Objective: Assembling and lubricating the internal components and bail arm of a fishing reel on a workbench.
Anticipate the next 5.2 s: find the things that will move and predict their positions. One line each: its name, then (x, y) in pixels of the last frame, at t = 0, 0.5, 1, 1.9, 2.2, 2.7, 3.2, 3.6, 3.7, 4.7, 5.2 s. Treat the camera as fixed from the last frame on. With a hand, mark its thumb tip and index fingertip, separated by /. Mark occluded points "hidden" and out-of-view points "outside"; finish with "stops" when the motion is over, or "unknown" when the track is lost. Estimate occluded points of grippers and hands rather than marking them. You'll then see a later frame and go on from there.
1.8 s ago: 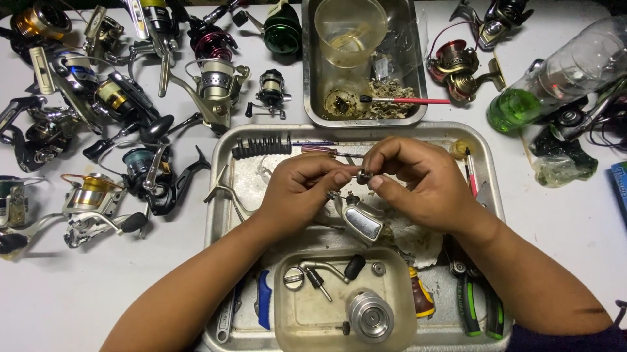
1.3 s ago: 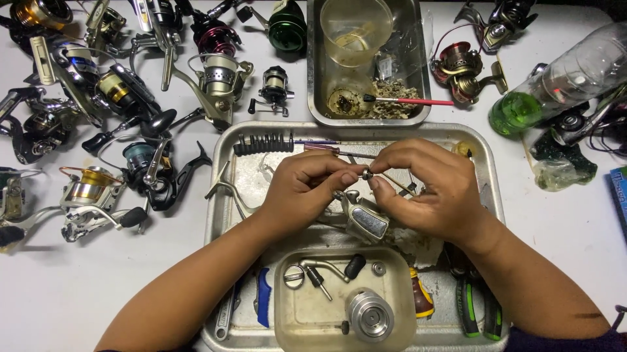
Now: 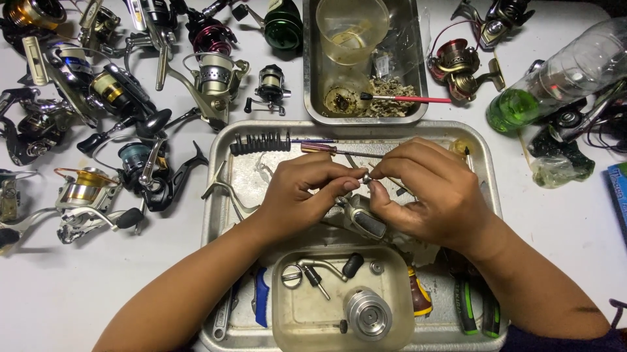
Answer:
silver reel rotor with bail arm: (365, 219) (358, 210) (341, 185) (333, 221) (329, 224) (319, 224) (316, 221) (319, 224) (321, 223) (326, 222) (327, 222)
small metal line roller: (366, 179) (356, 167) (331, 134) (314, 192) (311, 195) (312, 193) (313, 192) (314, 191) (320, 189) (365, 170) (367, 170)
left hand: (355, 184)/(362, 174) (342, 170)/(354, 163) (315, 137)/(327, 131) (313, 203)/(311, 196) (304, 200)/(310, 197) (303, 202)/(314, 197) (303, 197)/(314, 193) (306, 196)/(316, 194) (304, 200)/(314, 193) (297, 190)/(305, 191) (298, 191)/(307, 191)
right hand: (373, 177)/(377, 172) (378, 180)/(373, 163) (337, 227)/(335, 174) (331, 249)/(329, 203) (327, 251)/(321, 214) (316, 201)/(315, 200) (318, 198)/(319, 194) (319, 201)/(322, 191) (325, 198)/(331, 193) (376, 169)/(364, 170) (373, 170)/(366, 166)

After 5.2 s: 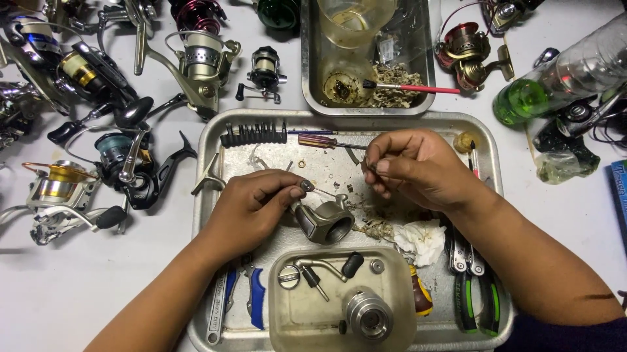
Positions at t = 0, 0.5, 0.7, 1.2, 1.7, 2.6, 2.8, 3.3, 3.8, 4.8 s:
silver reel rotor with bail arm: (326, 221) (322, 217) (322, 215) (312, 210) (331, 214) stops
small metal line roller: (370, 167) (368, 170) (364, 176) (361, 181) (369, 175) (373, 161) (376, 158) (374, 165) (370, 165) (371, 181)
left hand: (296, 190)/(306, 189) (300, 191)/(308, 192) (303, 194)/(311, 192) (287, 188)/(294, 177) (353, 176)/(363, 165) (371, 164)/(374, 146) (366, 166)/(375, 152) (369, 169)/(375, 157) (356, 162)/(364, 159) (369, 182)/(371, 180)
right hand: (378, 167)/(370, 163) (373, 174)/(369, 167) (367, 180)/(364, 171) (366, 184)/(361, 177) (374, 180)/(373, 173) (382, 160)/(369, 162) (380, 161)/(368, 164) (379, 168)/(371, 171) (381, 170)/(374, 167) (382, 181)/(377, 178)

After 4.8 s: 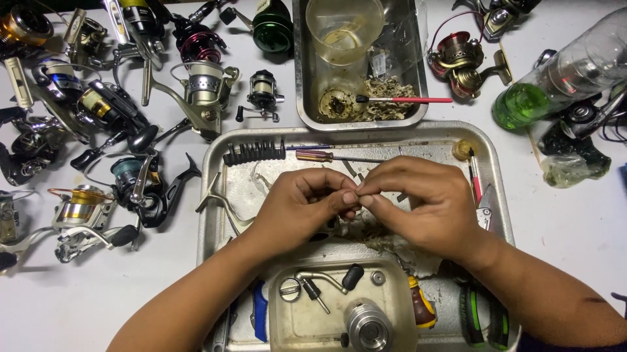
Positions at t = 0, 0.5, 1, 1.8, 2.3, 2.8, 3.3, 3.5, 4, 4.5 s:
small metal line roller: (358, 197) (359, 188) (354, 182) (325, 159) (330, 154) (327, 151) (325, 152) (328, 155) (326, 152) (322, 151)
red brush with wide black bristles: (404, 100) (404, 100) (404, 100) (404, 99) (407, 92) (386, 138) (385, 139) (393, 131) (391, 141) (384, 146)
left hand: (357, 197)/(360, 195) (354, 193)/(359, 193) (349, 187)/(354, 185) (311, 161)/(319, 162) (322, 156)/(327, 150) (322, 158)/(330, 151) (324, 157)/(328, 154) (322, 161)/(321, 161) (323, 160)/(322, 154) (320, 157)/(322, 145)
right hand: (367, 196)/(361, 194) (371, 177)/(359, 184) (361, 190)/(360, 188) (407, 104)/(406, 98) (414, 101)/(407, 97) (398, 143)/(387, 130) (401, 143)/(389, 133) (405, 131)/(401, 125) (408, 139)/(397, 136) (395, 149)/(387, 140)

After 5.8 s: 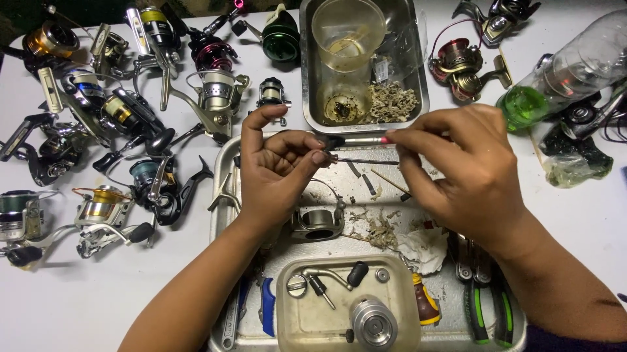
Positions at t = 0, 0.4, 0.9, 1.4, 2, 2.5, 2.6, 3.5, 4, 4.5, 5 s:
dirty tissue scrap: (379, 232) (379, 232) (379, 232) (379, 232) (379, 232) (379, 232) (379, 232) (382, 237) (371, 191) (364, 202) (362, 196)
small metal line roller: (326, 154) (324, 151) (332, 155) (358, 178) (390, 189) (386, 193) (387, 195) (366, 181) (360, 183) (363, 191) (361, 184)
red brush with wide black bristles: (386, 140) (410, 100) (408, 106) stops
left hand: (321, 156)/(287, 115) (319, 152)/(285, 113) (327, 157)/(305, 111) (354, 182)/(348, 149) (389, 196)/(393, 191) (384, 193)/(383, 196) (383, 197)/(384, 195) (362, 184)/(363, 179) (362, 191)/(349, 167) (363, 196)/(339, 161) (360, 191)/(347, 156)
right hand: (399, 148)/(397, 133) (423, 106)/(419, 95) (398, 108)/(397, 98) (359, 185)/(362, 177) (394, 189)/(398, 183) (386, 199)/(389, 189) (389, 197)/(390, 188) (387, 230)/(385, 229) (385, 194)/(373, 181) (369, 194)/(370, 189) (366, 196)/(369, 184)

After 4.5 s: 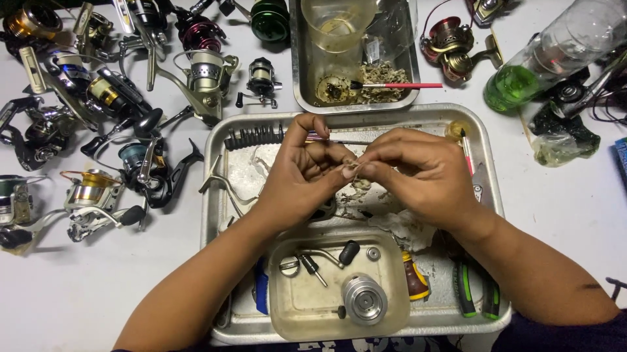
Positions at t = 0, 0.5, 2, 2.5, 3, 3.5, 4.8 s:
dirty tissue scrap: (354, 177) (353, 172) hidden (394, 193) stops
small metal line roller: (353, 166) (350, 159) (349, 148) hidden hidden hidden (235, 160)
left hand: (353, 171)/(329, 137) (350, 166)/(337, 132) (347, 148)/(339, 96) (315, 126)/(329, 135) (281, 117)/(261, 69) (373, 174)/(376, 134) (236, 163)/(231, 158)
right hand: (358, 168)/(359, 164) (355, 171)/(358, 158) (374, 169)/(364, 146) (367, 154)/(366, 143) (372, 145)/(373, 131) (380, 157)/(387, 150) (470, 162)/(483, 168)

